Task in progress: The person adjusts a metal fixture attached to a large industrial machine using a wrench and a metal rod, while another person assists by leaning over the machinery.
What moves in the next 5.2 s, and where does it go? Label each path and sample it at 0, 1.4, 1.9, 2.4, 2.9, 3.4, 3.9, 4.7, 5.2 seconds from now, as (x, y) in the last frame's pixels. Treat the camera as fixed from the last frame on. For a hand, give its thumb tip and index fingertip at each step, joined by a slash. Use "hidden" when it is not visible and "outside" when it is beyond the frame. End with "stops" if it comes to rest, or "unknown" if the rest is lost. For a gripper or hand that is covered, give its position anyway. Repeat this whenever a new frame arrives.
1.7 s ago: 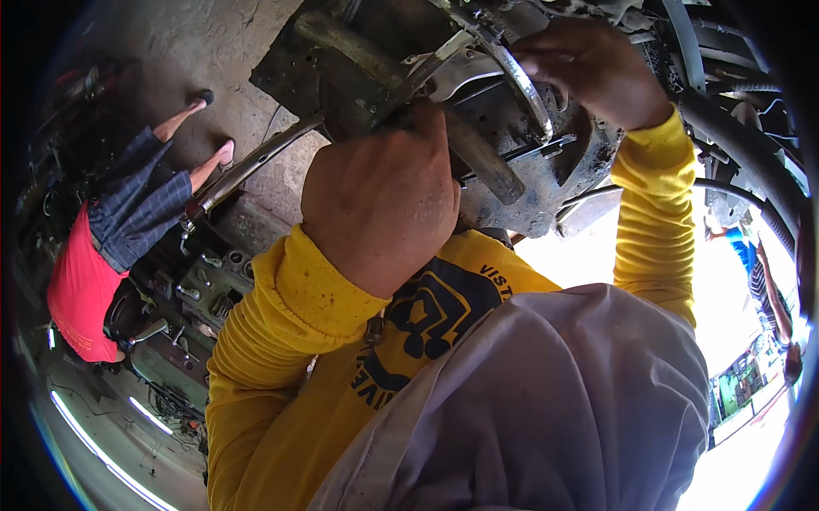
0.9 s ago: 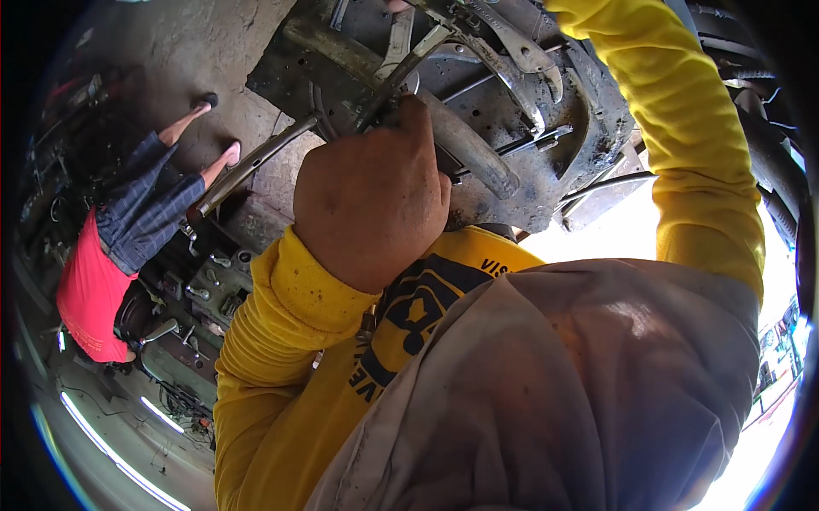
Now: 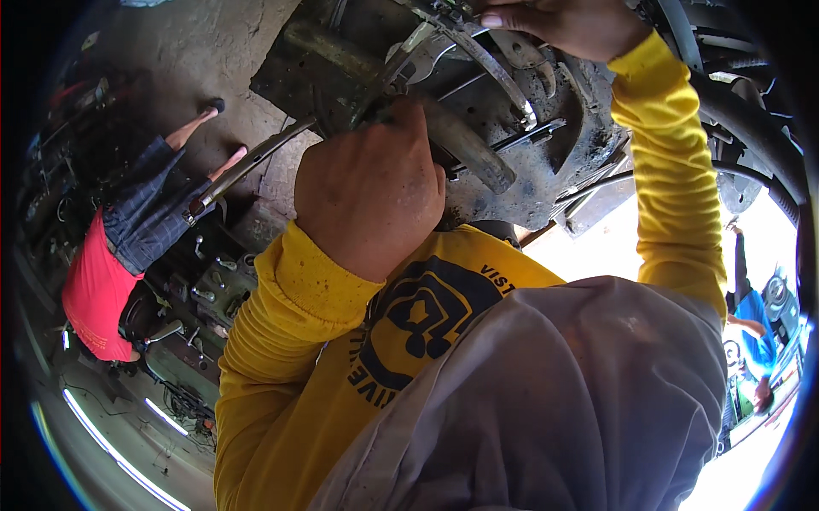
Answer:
silver open-end wrench: (458, 36) (497, 40) (429, 27) (410, 30) (455, 51) (501, 12) (536, 0) stops
left hand: (412, 160)/(401, 112) (413, 152)/(394, 130) (416, 151)/(396, 124) (416, 155)/(396, 124) (419, 156)/(397, 130) (413, 154)/(394, 128) (406, 200)/(422, 148) (337, 231)/(337, 224) (349, 257)/(348, 259)
right hand: (493, 15)/(489, 10) (545, 48)/(539, 36) outside outside (483, 30)/(484, 22) (541, 16)/(540, 8) (459, 70)/(433, 48) (398, 114)/(376, 81) (404, 105)/(384, 84)

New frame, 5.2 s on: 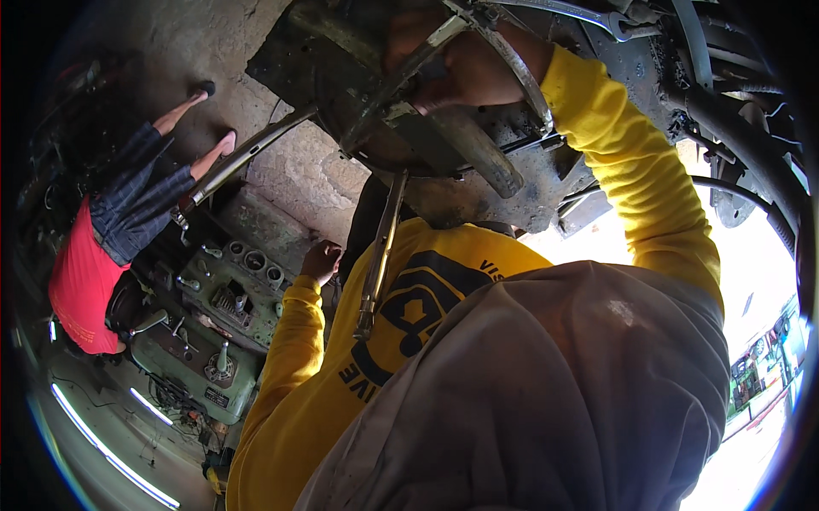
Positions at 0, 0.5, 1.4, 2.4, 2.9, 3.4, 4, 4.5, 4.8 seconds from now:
silver open-end wrench: (563, 10) (563, 10) (563, 10) (515, 0) (513, 31) (425, 41) (417, 32) (442, 38) (476, 73)
right hand: (414, 101)/(395, 78) (410, 99)/(392, 73) (419, 98)/(397, 81) outside (538, 15)/(533, 9) outside outside outside (503, 75)/(520, 63)

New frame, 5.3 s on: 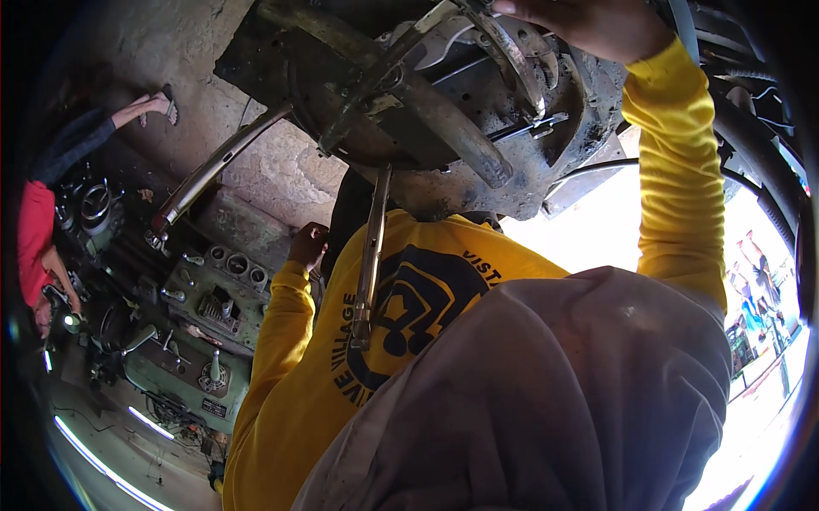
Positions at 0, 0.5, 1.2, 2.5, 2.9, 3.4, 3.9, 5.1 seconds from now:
silver open-end wrench: (454, 28) (406, 17) (526, 57) (594, 23) stops
steel hex nut: (392, 77) (392, 75) hidden (384, 76) (380, 78) (371, 75) (384, 35) hidden
right hand: (500, 0)/(497, 2) outside (559, 69)/(550, 51) (400, 75)/(368, 46) (401, 71)/(368, 43) (402, 51)/(367, 28) (421, 60)/(401, 41) (414, 41)/(404, 15)

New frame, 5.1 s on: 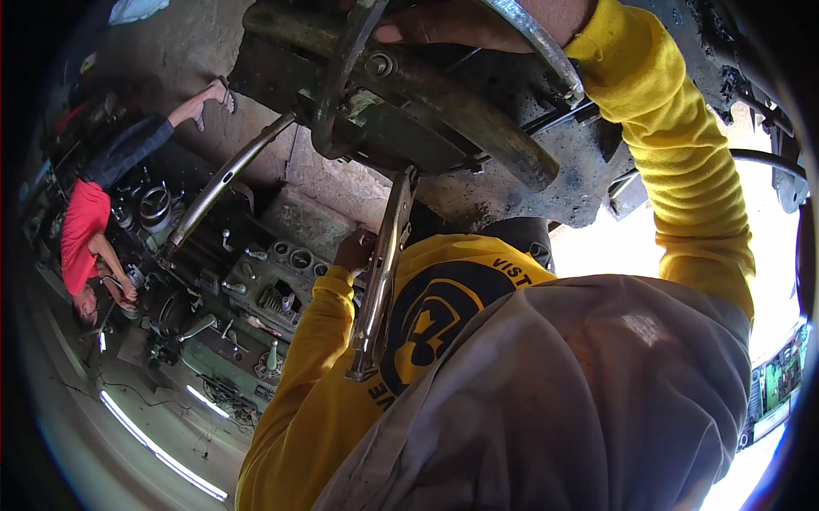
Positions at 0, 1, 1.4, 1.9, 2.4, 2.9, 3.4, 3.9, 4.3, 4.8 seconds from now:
metal ring washer: (380, 64) (380, 64) (377, 62) (376, 66) (375, 67) (379, 70) (379, 72) (424, 60) (434, 49) (447, 36)
left hand: (374, 241)/(373, 241) (371, 239)/(370, 236) (370, 237)/(370, 236) (305, 248)/(315, 209) (407, 180)/(404, 123) (417, 194)/(401, 92) (416, 193)/(395, 88) (417, 189)/(409, 97) (405, 183)/(403, 137) (399, 191)/(402, 152)
right hand: (400, 23)/outside (405, 51)/(376, 31) (403, 57)/(378, 33) (407, 64)/(363, 40) (408, 48)/(366, 26) (415, 54)/(395, 48) (403, 54)/(376, 59) (451, 39)/(433, 30) (457, 29)/(444, 10) (432, 17)/outside

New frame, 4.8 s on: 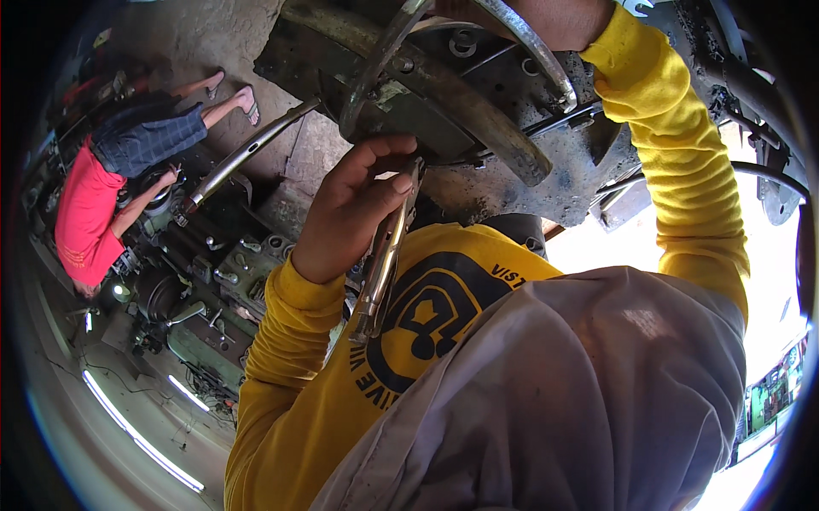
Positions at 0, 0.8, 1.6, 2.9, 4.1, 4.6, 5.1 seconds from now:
left hand: (407, 178)/(412, 145) (358, 190)/(363, 179) (366, 230)/(364, 223) stops
right hand: (451, 27)/(441, 8) outside (420, 87)/(398, 57) (420, 83)/(390, 52) (413, 76)/(374, 44) (417, 72)/(382, 41) (412, 82)/(361, 52)

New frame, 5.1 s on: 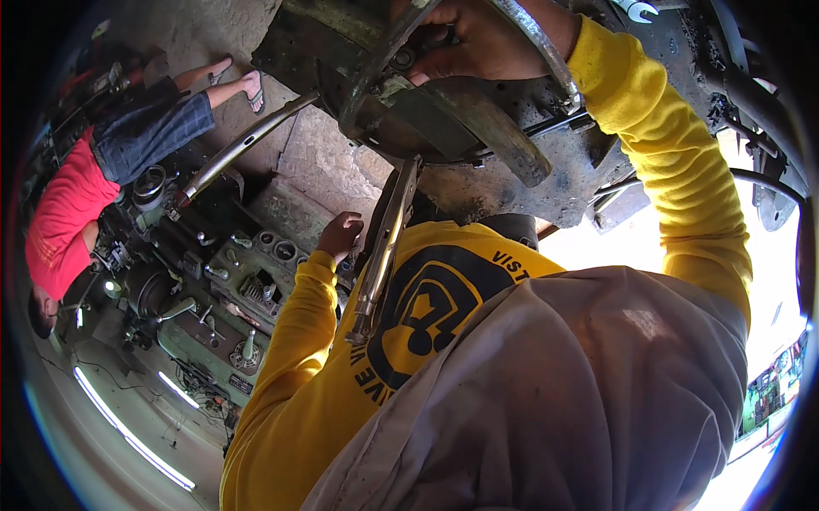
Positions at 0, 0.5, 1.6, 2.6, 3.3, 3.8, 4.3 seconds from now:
steel hex nut: (403, 59) (407, 56) (408, 57) (402, 61) (424, 23) outside (436, 17)
right hand: (417, 77)/(367, 43) (413, 77)/(361, 43) (424, 75)/(368, 37) (418, 69)/(390, 44) (443, 12)/outside (455, 16)/outside (453, 37)/(428, 10)

